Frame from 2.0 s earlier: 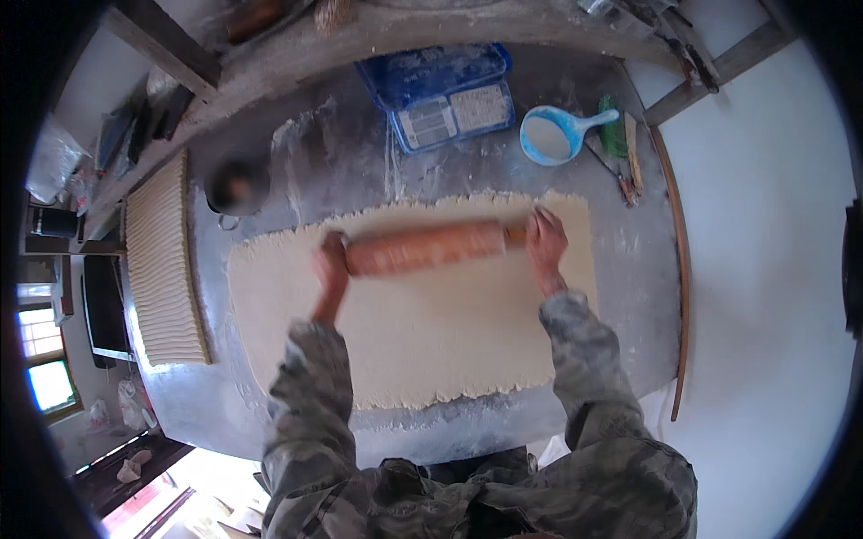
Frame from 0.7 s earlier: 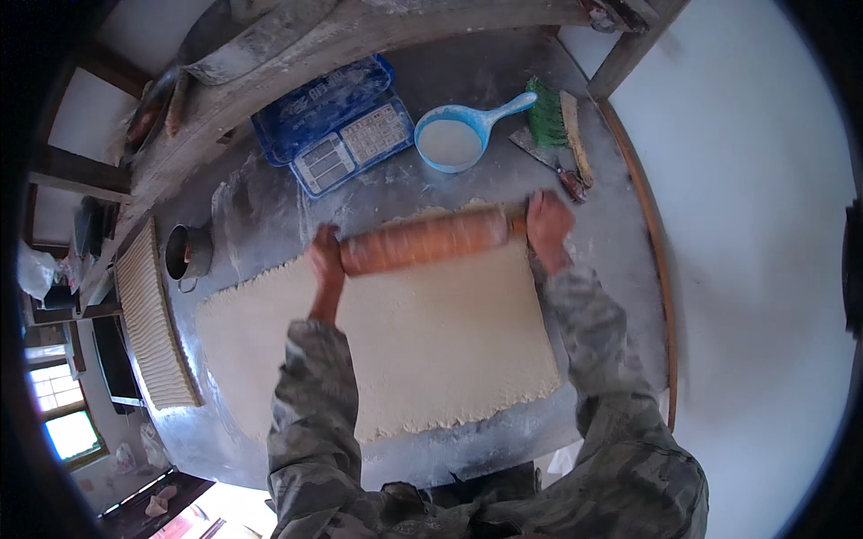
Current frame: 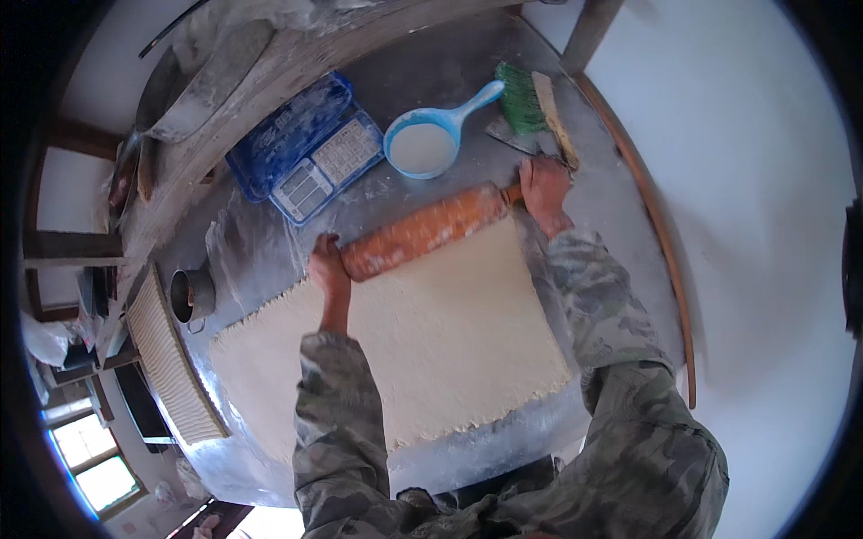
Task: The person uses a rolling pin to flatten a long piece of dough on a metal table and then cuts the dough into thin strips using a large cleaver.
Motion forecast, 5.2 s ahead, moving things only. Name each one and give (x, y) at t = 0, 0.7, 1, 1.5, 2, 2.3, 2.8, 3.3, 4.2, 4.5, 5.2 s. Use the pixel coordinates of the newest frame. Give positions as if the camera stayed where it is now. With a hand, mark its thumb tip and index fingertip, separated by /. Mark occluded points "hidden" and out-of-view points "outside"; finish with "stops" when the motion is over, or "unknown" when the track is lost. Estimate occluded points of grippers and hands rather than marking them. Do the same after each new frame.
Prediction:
wooden rolling pin: (423, 232) (474, 310) (470, 316) (452, 270) (506, 398) (505, 420) (438, 416) (372, 431) (306, 456) (313, 477) (272, 446)
left hand: (333, 259)/(338, 252) (365, 314)/(371, 309) (363, 330)/(368, 324) (344, 290)/(352, 284) (403, 384)/(405, 380) (406, 398)/(410, 393) (352, 400)/(357, 396) (314, 408)/(318, 404) (273, 434)/(276, 430) (288, 450)/(289, 447) (243, 423)/(245, 421)
right hand: (528, 176)/(531, 183) (563, 237)/(565, 243) (552, 246)/(556, 252) (536, 207)/(545, 214) (590, 330)/(591, 336) (593, 352)/(592, 355) (536, 346)/(537, 347) (490, 371)/(490, 363) (392, 408)/(392, 398) (393, 429)/(394, 418) (337, 415)/(337, 406)

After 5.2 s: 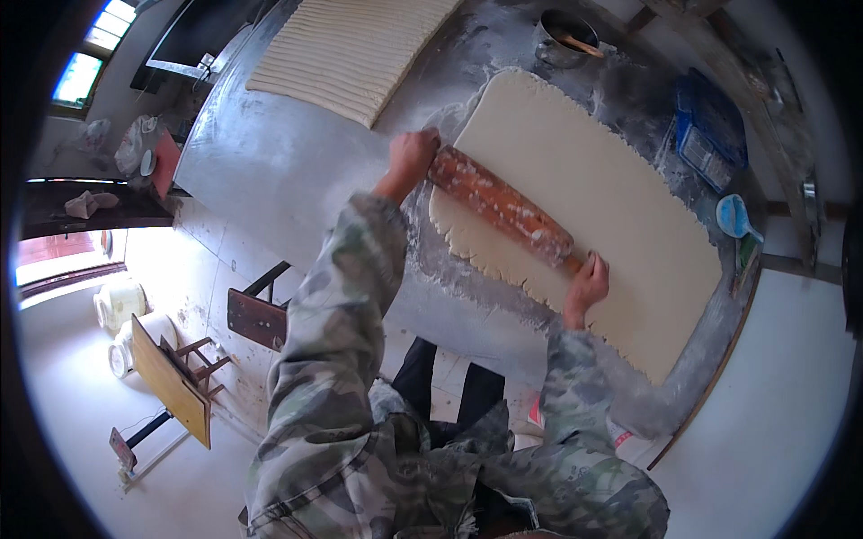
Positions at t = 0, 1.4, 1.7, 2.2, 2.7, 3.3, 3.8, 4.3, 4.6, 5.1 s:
wooden rolling pin: (502, 205) (514, 178) (515, 178) (595, 273) (715, 362) (724, 348) stops
large flat dough sheet: (580, 216) (580, 216) (580, 216) (580, 216) (580, 216) (580, 216) (582, 228) (585, 223) (571, 239) (574, 249)
left hand: (434, 143)/(435, 144) (438, 113)/(438, 116) (437, 124)/(436, 127) (485, 158)/(489, 141) (423, 216)/(422, 223) (463, 223)/(464, 212) (472, 224)/(475, 214) (480, 228)/(479, 213) (448, 265)/(450, 248) (402, 237)/(412, 234)
right hand: (596, 259)/(598, 253) (601, 223)/(603, 218) (589, 233)/(597, 227) (588, 342)/(598, 334) (661, 408)/(665, 406) (635, 379)/(629, 378) (640, 355)/(625, 347) (622, 323)/(621, 312) (599, 351)/(598, 341) (609, 373)/(595, 364)

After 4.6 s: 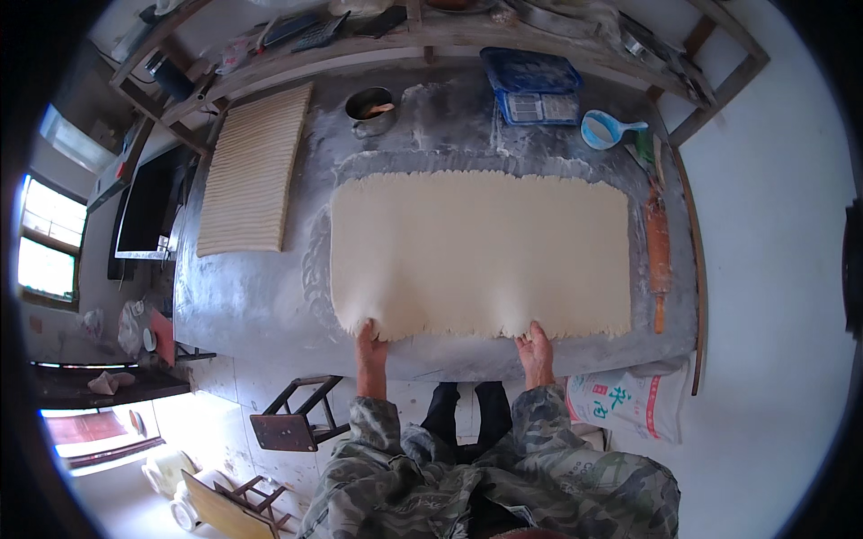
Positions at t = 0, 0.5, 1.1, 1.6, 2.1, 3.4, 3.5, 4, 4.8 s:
large cleaver with dark handle: hidden hidden (705, 86) (705, 86) (705, 86) (704, 81) (702, 84) (712, 88) (735, 122)
left hand: (374, 320)/(375, 309) (342, 317)/(351, 313) (346, 299)/(346, 294) (430, 292)/(429, 299) (422, 333)/(422, 334) (421, 320)/(429, 325) (420, 319)/(429, 324) (423, 334)/(424, 339) (448, 336)/(448, 336)
right hand: (541, 323)/(539, 316) (569, 337)/(555, 337) (664, 306)/(661, 305) (691, 198)/(687, 197) (697, 97)/(687, 100) (714, 108)/(706, 117) (718, 112)/(711, 117) (728, 119)/(726, 119) (759, 163)/(754, 162)

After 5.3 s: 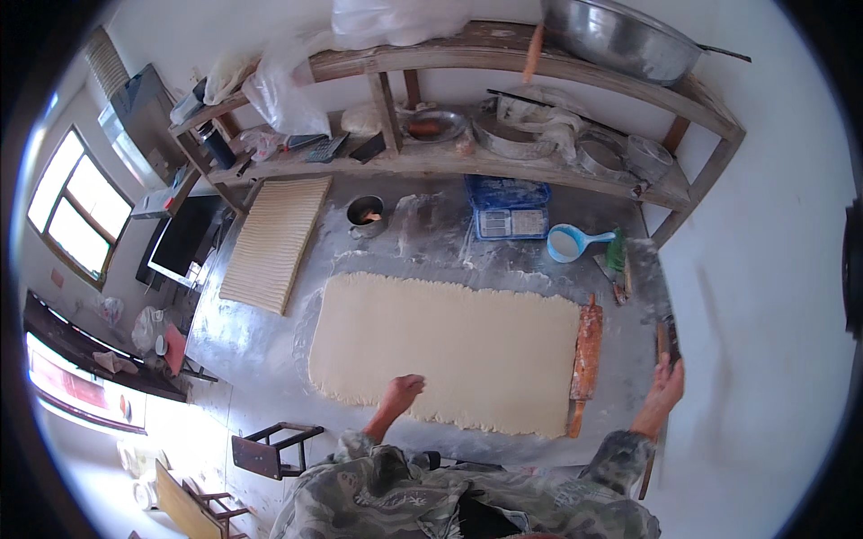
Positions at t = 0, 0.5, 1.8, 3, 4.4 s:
large cleaver with dark handle: (651, 290) (422, 340) (304, 347) (309, 294) (314, 303)
left hand: (422, 385)/(424, 380) (378, 371)/(397, 373) (278, 349)/(286, 350) (310, 306)/(314, 306) (330, 322)/(335, 300)
right hand: (682, 365)/(678, 357) (499, 402)/(498, 393) (312, 391)/(317, 390) (314, 329)/(316, 334) (318, 339)/(317, 347)

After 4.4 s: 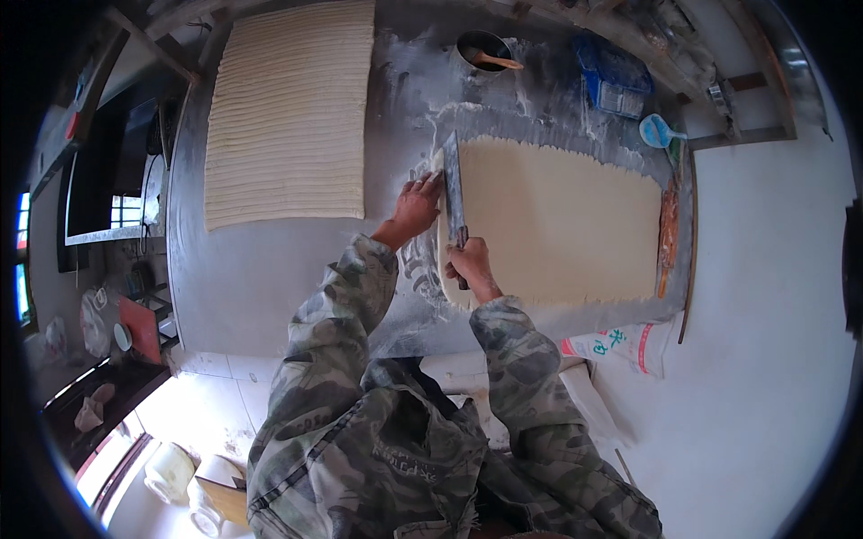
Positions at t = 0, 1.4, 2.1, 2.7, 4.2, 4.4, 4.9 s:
large cleaver with dark handle: (454, 199) (457, 293) (448, 213) (488, 182) (481, 215) (477, 245) (470, 281)
ragged dough edge strip: hidden (434, 192) (447, 292) (419, 198) (407, 196) stops
left hand: (436, 214)/(442, 182) (472, 248)/(456, 253) (448, 238)/(442, 234) (432, 265)/(432, 259) (456, 289)/(462, 241) (452, 287)/(457, 239) (481, 254)/(466, 252)
right hand: (450, 248)/(451, 259) (453, 331)/(456, 340) (446, 264)/(446, 270) (478, 233)/(477, 235) (479, 270)/(480, 275) (479, 298)/(479, 303) (477, 331)/(476, 338)

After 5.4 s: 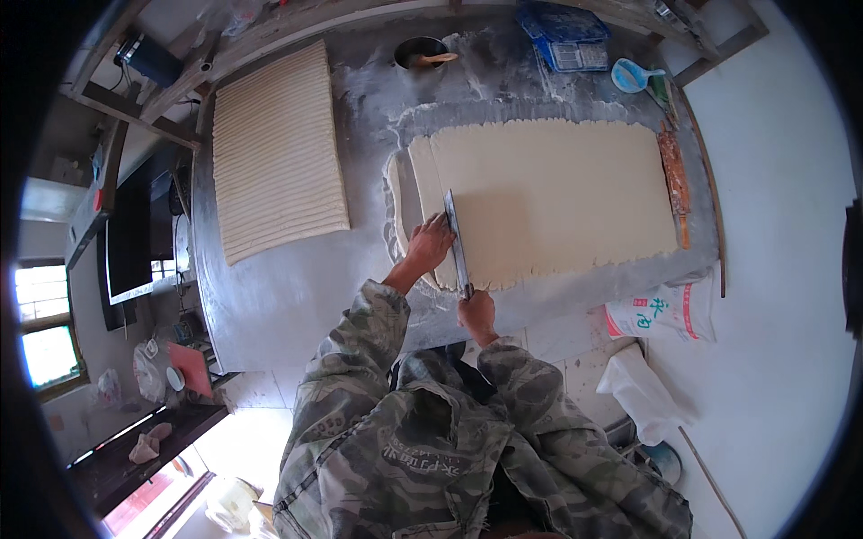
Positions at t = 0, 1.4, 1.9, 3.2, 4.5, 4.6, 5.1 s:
large cleaver with dark handle: (456, 247) (469, 152) (482, 190) (486, 235) (494, 146) (490, 154) (506, 184)
left hand: (456, 233)/(454, 219) (460, 183)/(453, 145) (478, 238)/(470, 195) (475, 216)/(467, 210) (482, 180)/(477, 142) (481, 181)/(476, 143) (497, 270)/(493, 221)
right hand: (468, 292)/(468, 302) (478, 197)/(482, 203) (490, 240)/(492, 247) (484, 288)/(483, 295) (498, 192)/(502, 200) (499, 202)/(502, 210) (513, 239)/(514, 245)

